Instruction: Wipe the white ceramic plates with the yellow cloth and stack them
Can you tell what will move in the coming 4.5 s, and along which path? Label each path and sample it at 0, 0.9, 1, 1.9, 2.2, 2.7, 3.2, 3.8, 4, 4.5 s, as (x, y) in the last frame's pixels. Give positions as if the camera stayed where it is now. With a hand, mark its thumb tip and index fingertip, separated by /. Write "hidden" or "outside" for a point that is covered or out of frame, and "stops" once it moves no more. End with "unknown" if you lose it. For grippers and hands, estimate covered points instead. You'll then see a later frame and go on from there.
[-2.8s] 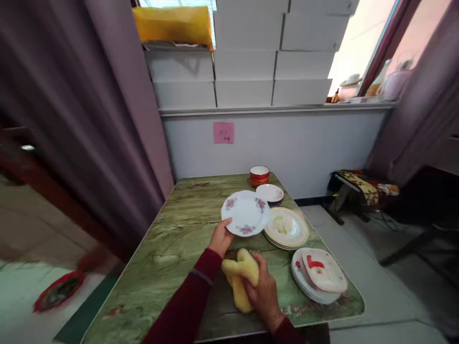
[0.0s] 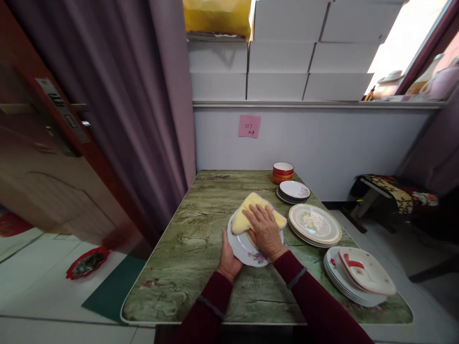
white plate with purple flowers: (255, 237) (242, 229) (242, 229) (247, 228) (254, 236) (246, 227) (253, 235) (251, 236) (252, 233) (247, 232)
yellow cloth: (255, 212) (264, 228) (263, 240) (243, 242) (264, 216) (248, 242) (247, 232) (253, 227) (245, 241) (256, 222)
left hand: (226, 229)/(243, 221) (218, 231)/(233, 220) (217, 231)/(232, 220) (222, 231)/(243, 224) (229, 230)/(246, 222) (220, 231)/(241, 222) (229, 230)/(245, 224) (227, 230)/(244, 222) (226, 231)/(245, 225) (224, 230)/(240, 221)
right hand: (249, 228)/(245, 211) (265, 239)/(263, 223) (270, 244)/(269, 228) (254, 258)/(243, 240) (271, 226)/(267, 210) (257, 259)/(248, 241) (251, 245)/(246, 228) (259, 235)/(260, 218) (249, 257)/(243, 239) (260, 231)/(260, 218)

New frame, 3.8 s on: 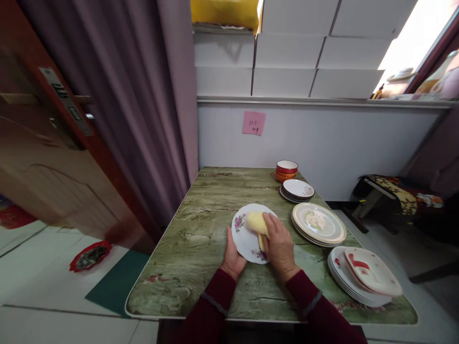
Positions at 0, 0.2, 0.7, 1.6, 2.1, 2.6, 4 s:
yellow cloth: (257, 225) (249, 238) (260, 219) (246, 237) (264, 215) (262, 226) (244, 227)
right hand: (263, 233)/(264, 216) (253, 254)/(248, 236) (264, 229)/(265, 216) (255, 249)/(247, 234) (270, 223)/(271, 209) (263, 236)/(274, 222) (245, 241)/(242, 224)

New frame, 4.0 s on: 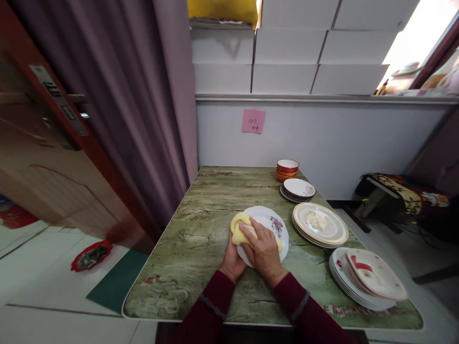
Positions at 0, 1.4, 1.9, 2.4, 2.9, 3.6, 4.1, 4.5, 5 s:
white plate with purple flowers: (263, 236) (248, 226) (251, 237) (248, 221) (259, 214) (267, 232) (258, 221) (256, 230) (260, 230)
yellow cloth: (242, 228) (244, 244) (290, 226) (277, 228) (290, 230) (294, 217) (279, 250) (287, 246) (244, 229)
left hand: (234, 229)/(250, 224) (222, 230)/(245, 224) (238, 242)/(239, 235) (237, 224)/(237, 217) (237, 223)/(244, 219) (246, 213)/(248, 213) (243, 228)/(241, 224) (233, 223)/(242, 216) (233, 227)/(250, 220)
right hand: (244, 243)/(241, 226) (248, 260)/(242, 239) (296, 216)/(291, 213) (266, 219)/(261, 214) (279, 219)/(277, 219) (291, 218)/(280, 217) (271, 232)/(271, 224) (278, 229)/(273, 228) (247, 248)/(242, 229)

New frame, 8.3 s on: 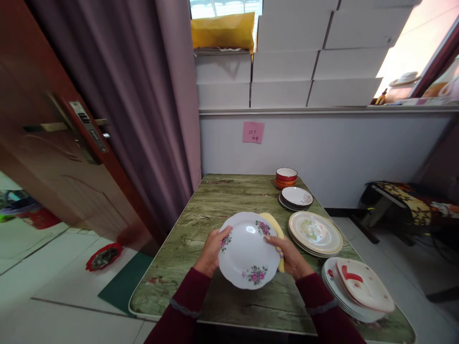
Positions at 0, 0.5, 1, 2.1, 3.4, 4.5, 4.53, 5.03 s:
white plate with purple flowers: (249, 250) (249, 234) (249, 244) (246, 242) (250, 245) (254, 253) (252, 257) (258, 253)
yellow cloth: (275, 232) (261, 271) (278, 258) (254, 242) (275, 229) (283, 242) (281, 242) (280, 230)
left hand: (234, 229)/(233, 232) (237, 241)/(239, 237) (230, 231)/(241, 228) (224, 237)/(239, 230) (224, 237)/(243, 230) (235, 233)/(241, 232) (238, 234)/(242, 234) (244, 232)/(245, 234)
right hand: (267, 239)/(262, 233) (257, 247)/(259, 242) (265, 240)/(260, 238) (256, 257)/(252, 240) (276, 230)/(281, 222) (272, 252)/(266, 242) (271, 254)/(265, 242) (282, 245)/(273, 241)

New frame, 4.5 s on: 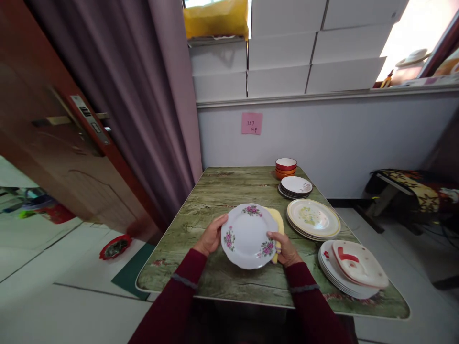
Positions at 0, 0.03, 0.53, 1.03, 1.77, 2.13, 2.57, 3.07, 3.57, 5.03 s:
white plate with purple flowers: (249, 236) (247, 239) (253, 236) (256, 224) (250, 241) (240, 239) (214, 196) (212, 200) stops
yellow cloth: (278, 226) (276, 226) (276, 215) (282, 234) (275, 224) (271, 228) (269, 229) (266, 230) (264, 227) hidden
left hand: (230, 217)/(236, 216) (233, 218)/(237, 218) (240, 216)/(241, 219) (236, 225)/(237, 224) (235, 238)/(230, 244) (220, 225)/(221, 231) (204, 200)/(204, 201) (202, 205)/(203, 205) (202, 200)/(201, 202) (300, 203)/(300, 207)
right hand: (267, 235)/(262, 226) (266, 237)/(261, 227) (277, 229)/(269, 225) (275, 231)/(270, 230) (269, 232)/(263, 230) (264, 229)/(262, 227) unknown

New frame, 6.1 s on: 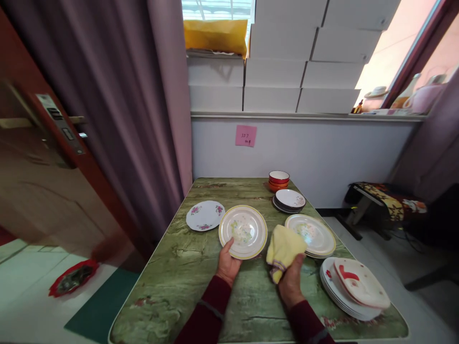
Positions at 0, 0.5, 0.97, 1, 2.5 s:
yellow cloth: (255, 246) (232, 241) (244, 254) (240, 257) (253, 216)
cream plate with yellow rim and green pattern: (243, 232) (253, 233) (250, 234) (251, 236) (249, 241)
left hand: (234, 238)/(236, 229) (226, 235)/(243, 231) (225, 234)/(245, 231) (226, 235)/(245, 232) (226, 235)/(242, 227)

